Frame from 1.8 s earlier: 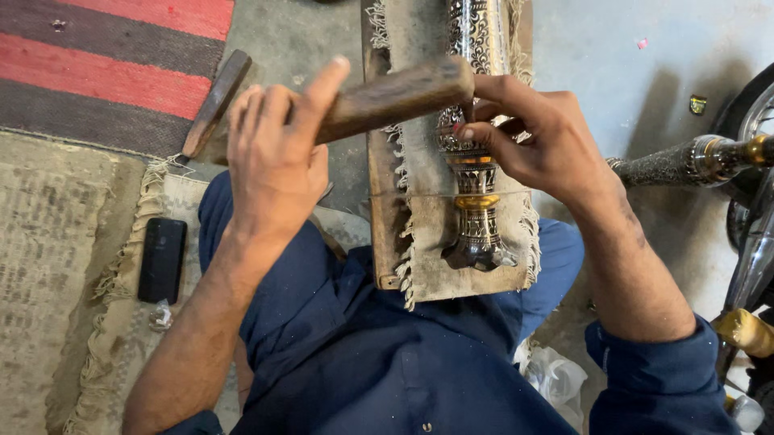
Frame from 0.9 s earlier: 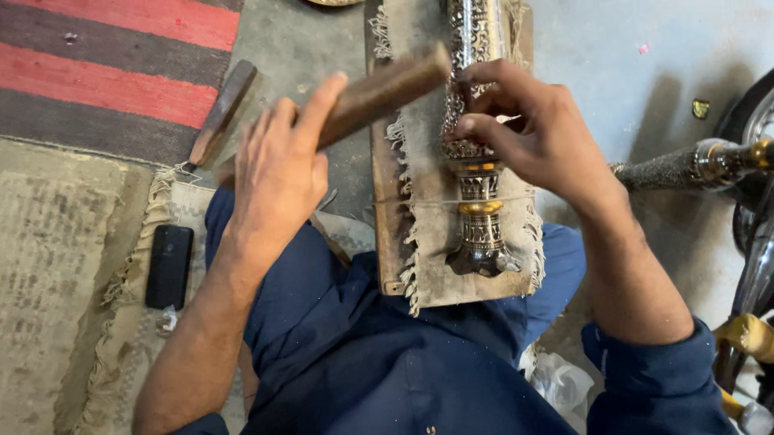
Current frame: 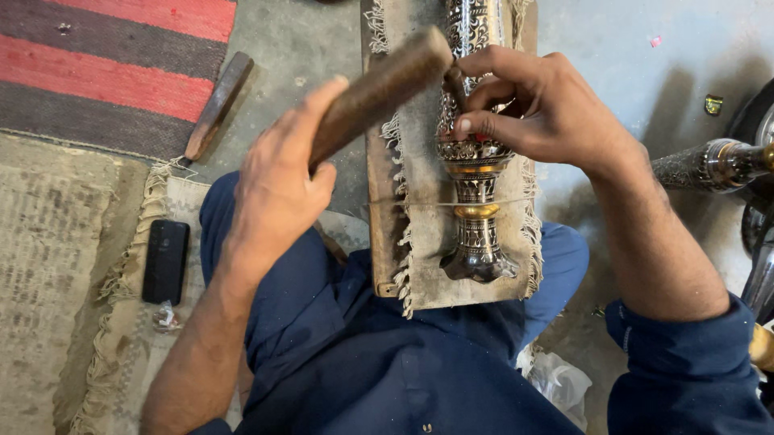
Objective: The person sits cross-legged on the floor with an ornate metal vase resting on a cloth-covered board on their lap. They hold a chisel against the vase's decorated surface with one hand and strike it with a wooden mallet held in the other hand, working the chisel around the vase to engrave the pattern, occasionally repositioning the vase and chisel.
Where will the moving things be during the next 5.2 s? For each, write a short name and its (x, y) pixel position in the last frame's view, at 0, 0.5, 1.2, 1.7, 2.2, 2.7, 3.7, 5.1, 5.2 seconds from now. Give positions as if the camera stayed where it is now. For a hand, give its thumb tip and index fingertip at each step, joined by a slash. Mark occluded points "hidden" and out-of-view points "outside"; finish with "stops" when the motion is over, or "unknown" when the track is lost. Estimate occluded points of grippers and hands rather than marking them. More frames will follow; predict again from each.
wooden mallet stick: (351, 115) (309, 97) (338, 138) (346, 139) (353, 133) (297, 185) (338, 50) (334, 9) (268, 15)
small metal chisel: (458, 94) (458, 105) (470, 125) (490, 133) (515, 123) (684, 95) (487, 127) (456, 101) (453, 100)
left hand: (328, 160)/(325, 78) (319, 163)/(310, 82) (320, 183)/(323, 94) (332, 186)/(315, 95) (344, 196)/(330, 83) (323, 234)/(290, 151) (273, 81)/outside (257, 39)/outside (244, 22)/outside
right hand: (463, 121)/(453, 70) (465, 134)/(454, 84) (485, 159)/(461, 94) (509, 166)/(483, 104) (529, 158)/(505, 88) (644, 115)/(694, 39) (470, 137)/(506, 108) (443, 115)/(465, 84) (439, 111)/(456, 84)

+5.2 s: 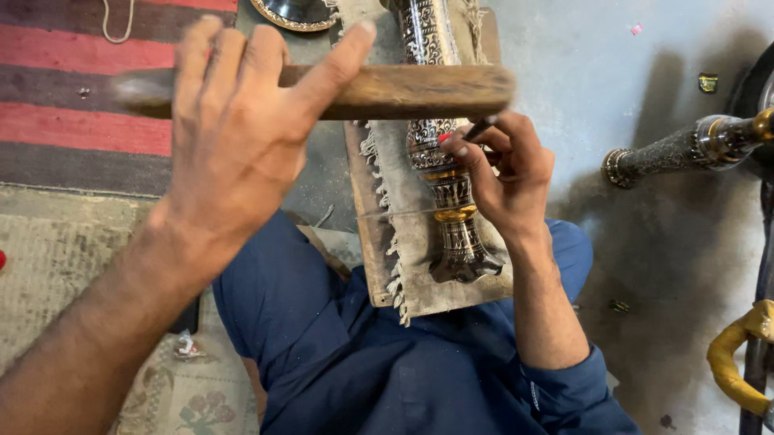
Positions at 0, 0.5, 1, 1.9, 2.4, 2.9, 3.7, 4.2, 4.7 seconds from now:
wooden mallet stick: (317, 92) (296, 72) (332, 70) (277, 81) (216, 80) (158, 47) (215, 70) (222, 48) (79, 61)
small metal chisel: (475, 130) (468, 119) (463, 130) (427, 139) (419, 139) (417, 134) (407, 136) (385, 144) (370, 145)
left hand: (293, 97)/(357, 32) (290, 85)/(353, 11) (292, 132)/(316, 15) (216, 80)/(302, 5) (212, 89)/outside (172, 65)/outside (152, 121)/(189, 9) (140, 92)/outside (107, 87)/outside
right hand: (463, 142)/(477, 116) (452, 133)/(474, 103) (449, 142)/(473, 120) (412, 148)/(444, 118) (406, 148)/(424, 121) (401, 149)/(426, 118) (391, 151)/(413, 122) (365, 160)/(393, 130) (353, 158)/(375, 130)

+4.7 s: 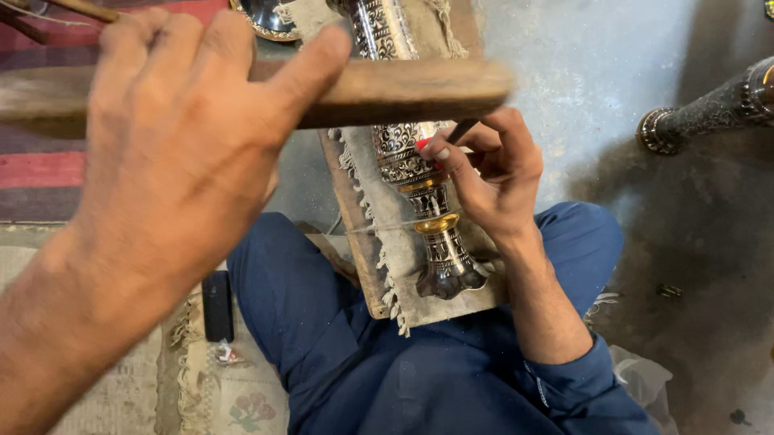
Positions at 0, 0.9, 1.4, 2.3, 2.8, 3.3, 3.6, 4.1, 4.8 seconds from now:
wooden mallet stick: (252, 94) (331, 39) (263, 19) (288, 19) (293, 16) (245, 11) outside (219, 14) (199, 31)
small metal chisel: (458, 132) (447, 128) (438, 112) (445, 113) (438, 112) (432, 114) (430, 114) (428, 116) (475, 78)
left hand: (263, 113)/(329, 20) (236, 84)/(289, 13) (230, 78)/(262, 1) (249, 62)/outside (244, 39)/outside (220, 45)/outside (215, 37)/outside (207, 27)/outside (178, 71)/outside
right hand: (441, 146)/(463, 116) (438, 143)/(446, 114) (426, 133)/(438, 101) (427, 130)/(453, 94) (420, 130)/(441, 100) (416, 133)/(431, 100) (415, 135)/(428, 103) (413, 132)/(425, 97) (464, 92)/(477, 64)

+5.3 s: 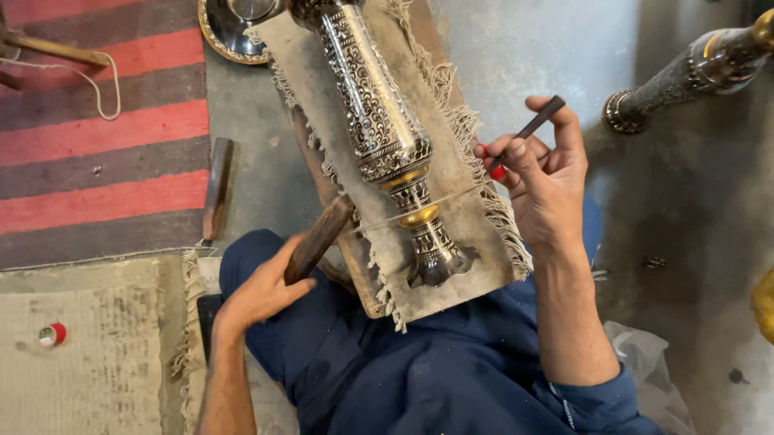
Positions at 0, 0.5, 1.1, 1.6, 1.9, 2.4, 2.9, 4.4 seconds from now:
wooden mallet stick: (312, 248) (291, 266) (291, 266) (266, 173) (187, 121) (211, 129) (192, 150) (217, 158)
small metal chisel: (526, 132) (544, 127) (419, 103) (420, 108) (423, 108) (421, 113) (415, 124) (435, 106)
engraved metal vase with gold bands: (391, 140) (392, 124) (398, 140) stops
left hand: (318, 278)/(310, 224) (495, 237)/(519, 217) (382, 238)/(365, 213) (295, 211)/(269, 161) (229, 133)/(219, 60) (231, 136)/(229, 57) (234, 142)/(234, 80) (240, 167)/(246, 100)
right hand: (514, 140)/(534, 104) (532, 134)/(558, 105) (411, 121)/(419, 80) (415, 122)/(424, 81) (420, 123)/(426, 81) (410, 129)/(424, 91) (411, 136)/(418, 101) (420, 125)/(431, 88)

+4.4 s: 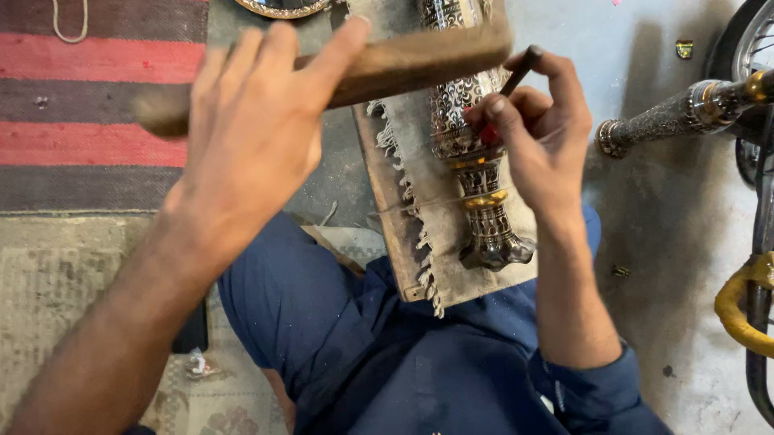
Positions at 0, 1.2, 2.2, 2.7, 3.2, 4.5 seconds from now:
wooden mallet stick: (329, 79) (406, 129) (392, 143) (385, 154) (375, 151) (391, 107)
small metal chisel: (510, 82) (479, 121) (483, 135) (485, 136) (493, 125) (500, 118)
left hand: (306, 106)/(355, 25) (333, 167)/(372, 95) (342, 168)/(369, 110) (345, 164)/(382, 102) (338, 160)/(379, 100) (364, 119)/(408, 55)
right hand: (490, 99)/(510, 63) (465, 134)/(484, 105) (476, 144)/(484, 113) (477, 145)/(486, 112) (485, 135)/(493, 102) (490, 134)/(503, 96)

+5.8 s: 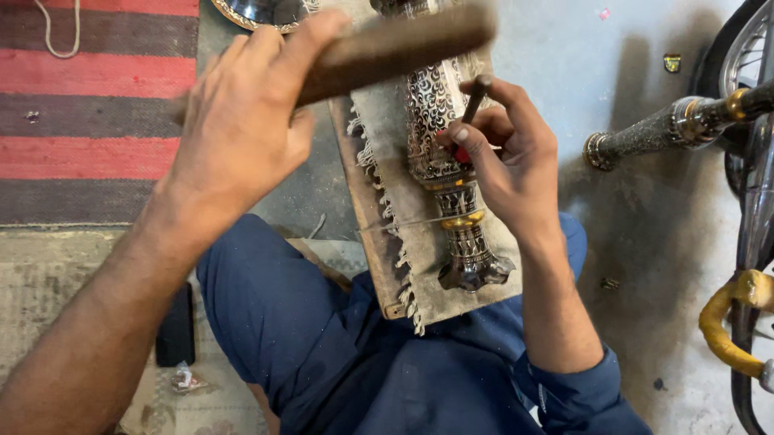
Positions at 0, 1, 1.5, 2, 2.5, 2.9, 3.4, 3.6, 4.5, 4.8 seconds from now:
wooden mallet stick: (339, 66) (304, 194) (316, 147) (324, 152) (326, 151) (319, 146) (326, 162) (317, 130) (321, 202) (327, 172)
small metal chisel: (470, 109) (444, 126) (438, 119) (437, 128) (439, 135) (441, 141) (445, 139) (449, 129) (431, 138) (428, 138)
left hand: (301, 106)/(337, 16) (307, 235)/(282, 170) (294, 189)/(285, 113) (297, 190)/(312, 131) (301, 185)/(298, 134) (302, 186)/(305, 129) (304, 189)/(317, 122) (315, 183)/(318, 117) (341, 243)/(311, 192) (322, 224)/(297, 157)
right hand: (458, 128)/(469, 85) (445, 143)/(443, 107) (434, 142)/(438, 100) (435, 149)/(439, 108) (440, 153)/(437, 120) (444, 157)/(438, 126) (445, 156)/(438, 118) (446, 149)/(447, 109) (443, 162)/(417, 122) (441, 163)/(417, 124)

